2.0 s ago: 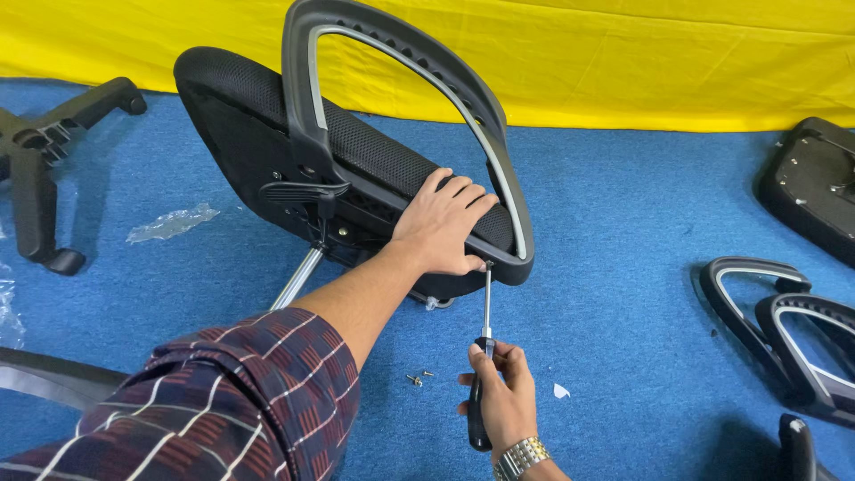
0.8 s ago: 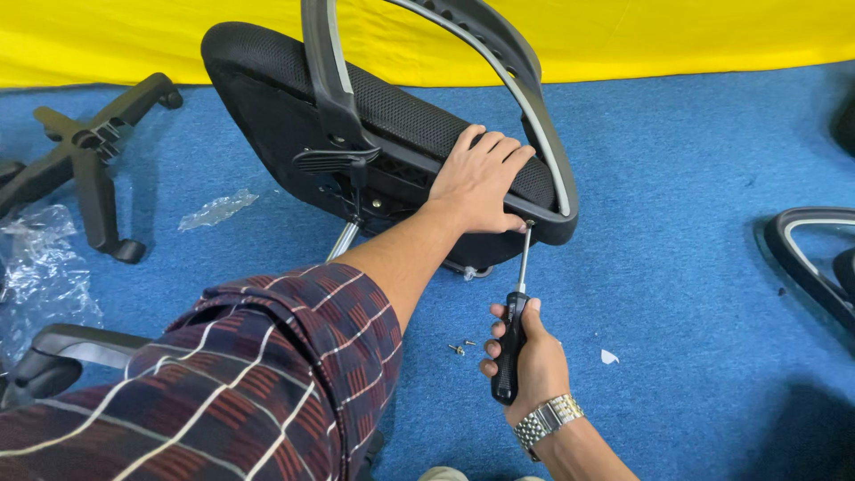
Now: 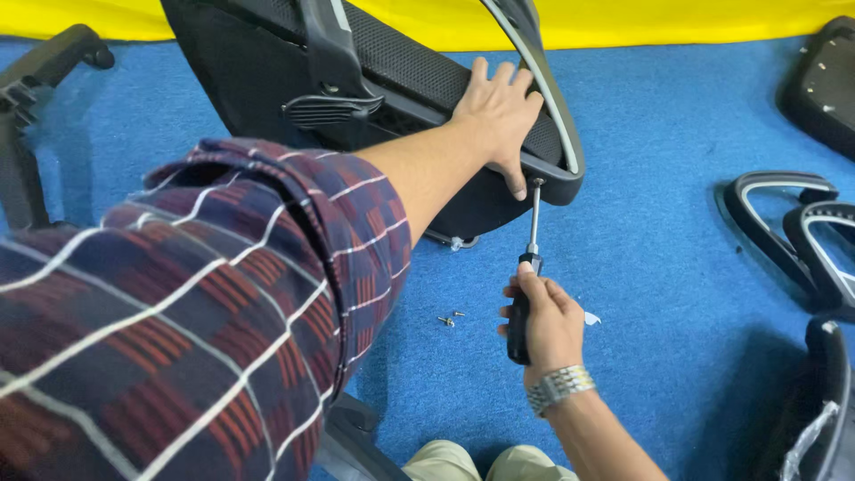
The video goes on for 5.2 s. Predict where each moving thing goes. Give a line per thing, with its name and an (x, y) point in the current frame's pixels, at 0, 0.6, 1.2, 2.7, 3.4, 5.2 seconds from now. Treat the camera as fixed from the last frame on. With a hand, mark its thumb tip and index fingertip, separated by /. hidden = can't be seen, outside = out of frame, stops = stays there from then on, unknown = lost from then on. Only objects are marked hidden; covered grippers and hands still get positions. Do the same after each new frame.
black-handled screwdriver: (529, 270) (545, 265) (537, 262) (536, 255) (538, 249) (568, 220)
left hand: (514, 200)/(529, 103) (525, 190)/(533, 113) (527, 192)/(530, 115) (526, 181)/(529, 102) (529, 178)/(529, 105) unknown
right hand: (527, 271)/(514, 288) (546, 270)/(531, 284) (547, 267)/(525, 284) (533, 263)/(534, 279) (536, 254)/(524, 270) (562, 225)/(566, 241)

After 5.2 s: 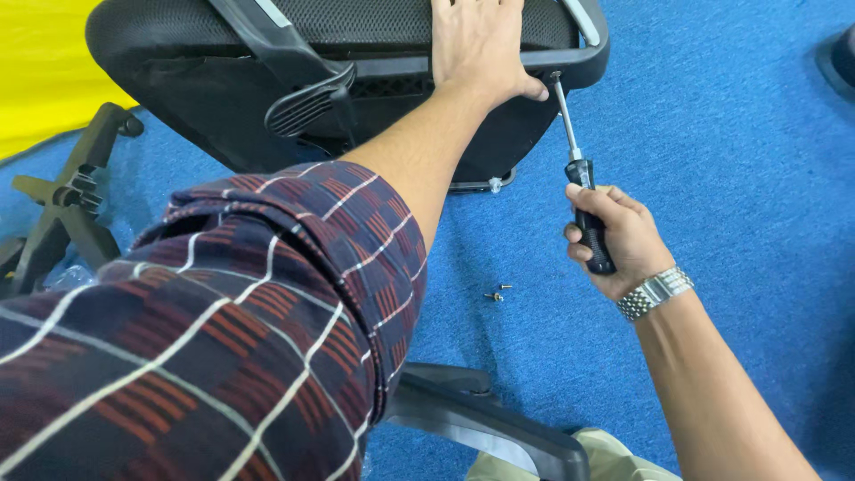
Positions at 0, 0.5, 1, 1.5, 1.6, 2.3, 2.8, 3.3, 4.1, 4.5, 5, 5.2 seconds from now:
black-handled screwdriver: (580, 174) (585, 177) (574, 183) (565, 187) (568, 185) (606, 321) (561, 313) (536, 258) (536, 296) stops
black office chair with armrests: hidden (367, 132) (365, 135) (367, 132) (367, 132) (365, 120) (380, 125) (373, 153) (359, 167) (364, 149) (348, 173) (304, 185)
small metal screw: (496, 297) (496, 297) (496, 297) (496, 297) (496, 297) (496, 297) (496, 297) (496, 297) hidden hidden hidden (557, 339)
right hand: (573, 182)/(583, 200) (593, 179)/(572, 207) (575, 192)/(574, 210) (586, 184)/(556, 203) (589, 183)/(563, 200) (596, 340)/(595, 343) (552, 337)/(564, 336) (524, 290)/(523, 278) (512, 336)/(508, 335) (527, 384)/(530, 388) (560, 367)/(563, 386) (562, 352)/(570, 358)

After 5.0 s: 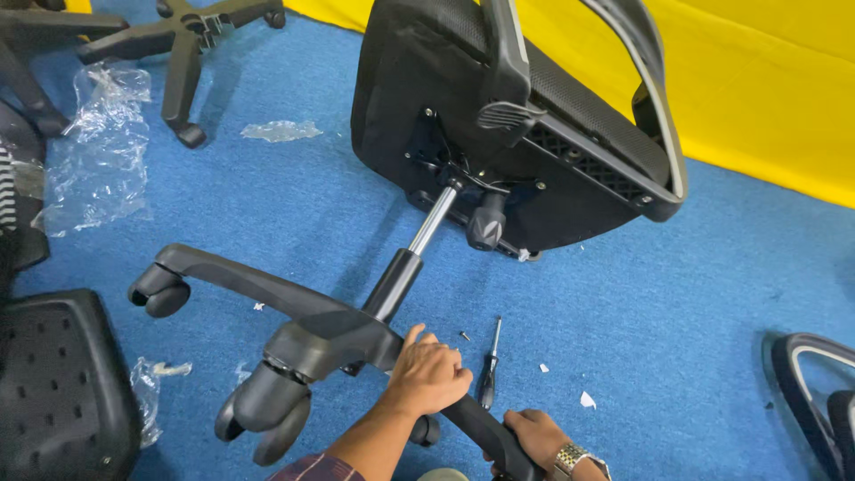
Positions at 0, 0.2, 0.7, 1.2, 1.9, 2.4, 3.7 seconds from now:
black office chair with armrests: (488, 163) (455, 150) (466, 161) (466, 161) (466, 161) (478, 154) (465, 141)
small metal screw: hidden (512, 393) (481, 331) (400, 315) (434, 382) (470, 190) (487, 149)
left hand: (462, 364)/(450, 372) (471, 337)/(467, 335) (471, 309)/(452, 293) (368, 296)/(410, 310) (417, 366)/(449, 367) (466, 129)/(444, 58) (508, 60)/(443, 29)
right hand: (504, 414)/(496, 432) (510, 404)/(511, 416) (479, 333)/(463, 343) (399, 320)/(378, 317) (429, 404)/(432, 390) (460, 180)/(469, 186) (480, 153)/(485, 149)

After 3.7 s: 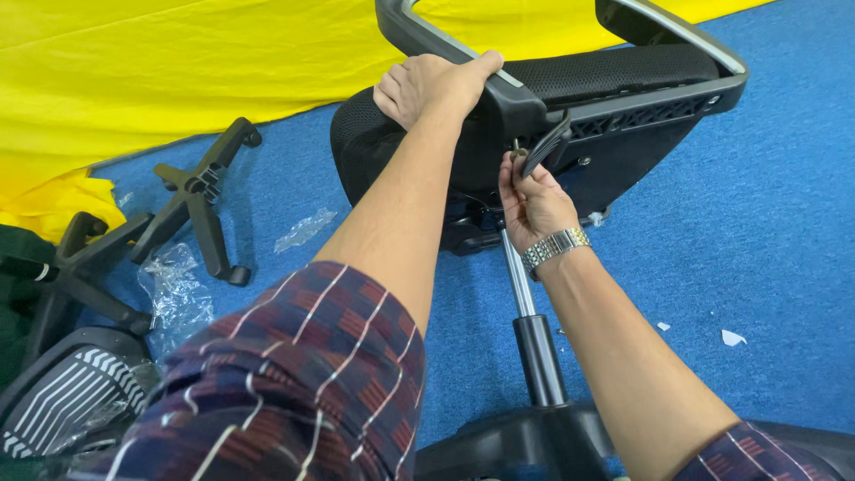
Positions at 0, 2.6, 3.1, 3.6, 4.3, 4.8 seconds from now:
black office chair with armrests: (501, 167) (495, 168) hidden hidden (487, 166) (481, 168)
small metal screw: (516, 147) hidden hidden (531, 129) (483, 142) (476, 147)
left hand: (498, 62)/(416, 67) (467, 120)/(417, 107) unknown
right hand: (515, 161)/(517, 154) (526, 141)/(520, 142) (510, 146)/(509, 142) (500, 140)/(510, 157) (507, 139)/(499, 149) (511, 138)/(499, 146)

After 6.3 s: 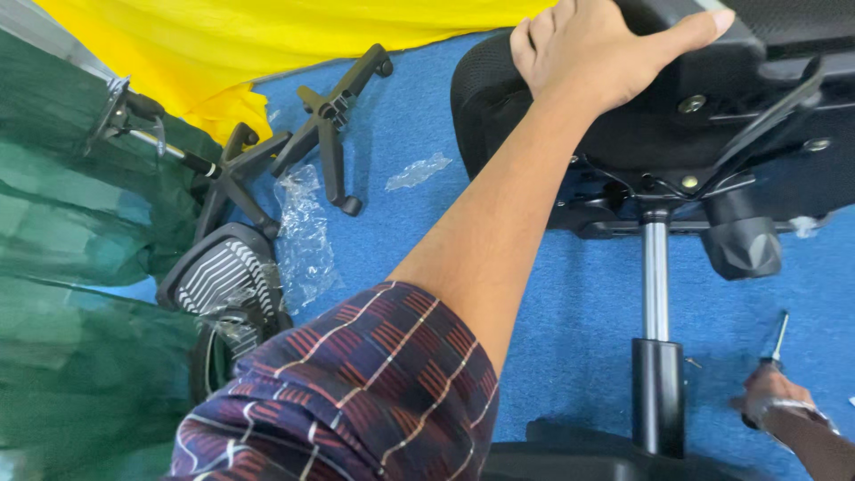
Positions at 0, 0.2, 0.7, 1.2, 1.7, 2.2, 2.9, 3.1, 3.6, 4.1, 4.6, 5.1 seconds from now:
black-handled screwdriver: (769, 367) (774, 315) outside (790, 286) (763, 212) (772, 206) (784, 198) (790, 201) (798, 195) (800, 203) (782, 200) (756, 203)
black office chair with armrests: (675, 147) (689, 139) (714, 127) (721, 135) (718, 135) (728, 131) (719, 132) (719, 131) (721, 133) (718, 133) stops
small metal screw: (691, 104) (691, 104) (691, 104) (691, 104) (691, 104) (800, 74) (770, 75) (766, 76) (771, 75) (765, 77) (758, 74) (751, 76)
left hand: (721, 32)/outside (738, 18)/outside outside outside outside outside outside outside outside outside outside outside
right hand: (711, 355)/(733, 360) (762, 327)/(773, 340) outside (803, 370)/(801, 342) (767, 285)/(779, 245) (779, 283)/(787, 246) (790, 282)/(829, 242) (794, 279)/(822, 237) (815, 266)/outside outside/(834, 258) (835, 231)/(798, 264) (806, 231)/(782, 268)

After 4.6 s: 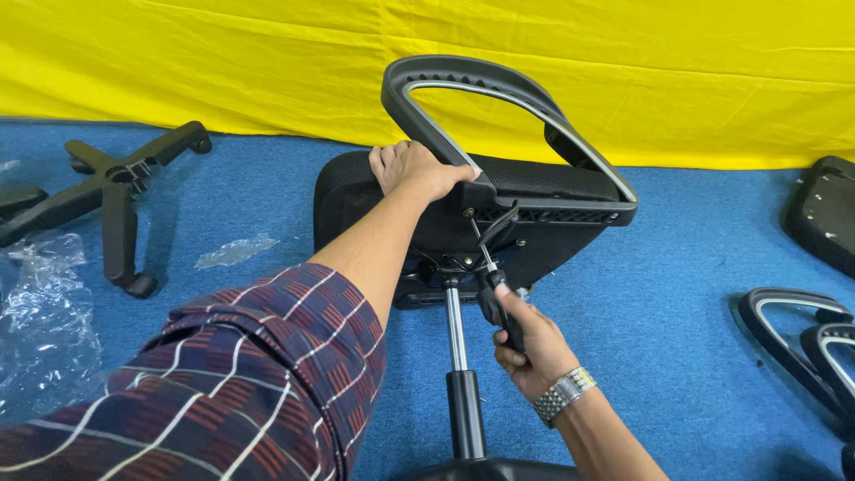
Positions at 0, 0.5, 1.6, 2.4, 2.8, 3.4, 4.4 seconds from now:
black-handled screwdriver: (497, 283) (487, 283) (493, 282) (488, 282) (485, 283) (485, 286) (491, 316)
left hand: (477, 175)/(422, 158) (477, 179)/(423, 162) (474, 177)/(424, 153) (468, 162)/(439, 161) (465, 161)/(441, 162) (452, 146)/(427, 140) (455, 149)/(434, 147)
right hand: (508, 291)/(499, 311) (498, 291)/(492, 311) (492, 297)/(496, 318) (497, 294)/(494, 312) (493, 288)/(484, 305) (488, 294)/(491, 310) (505, 339)/(499, 347)

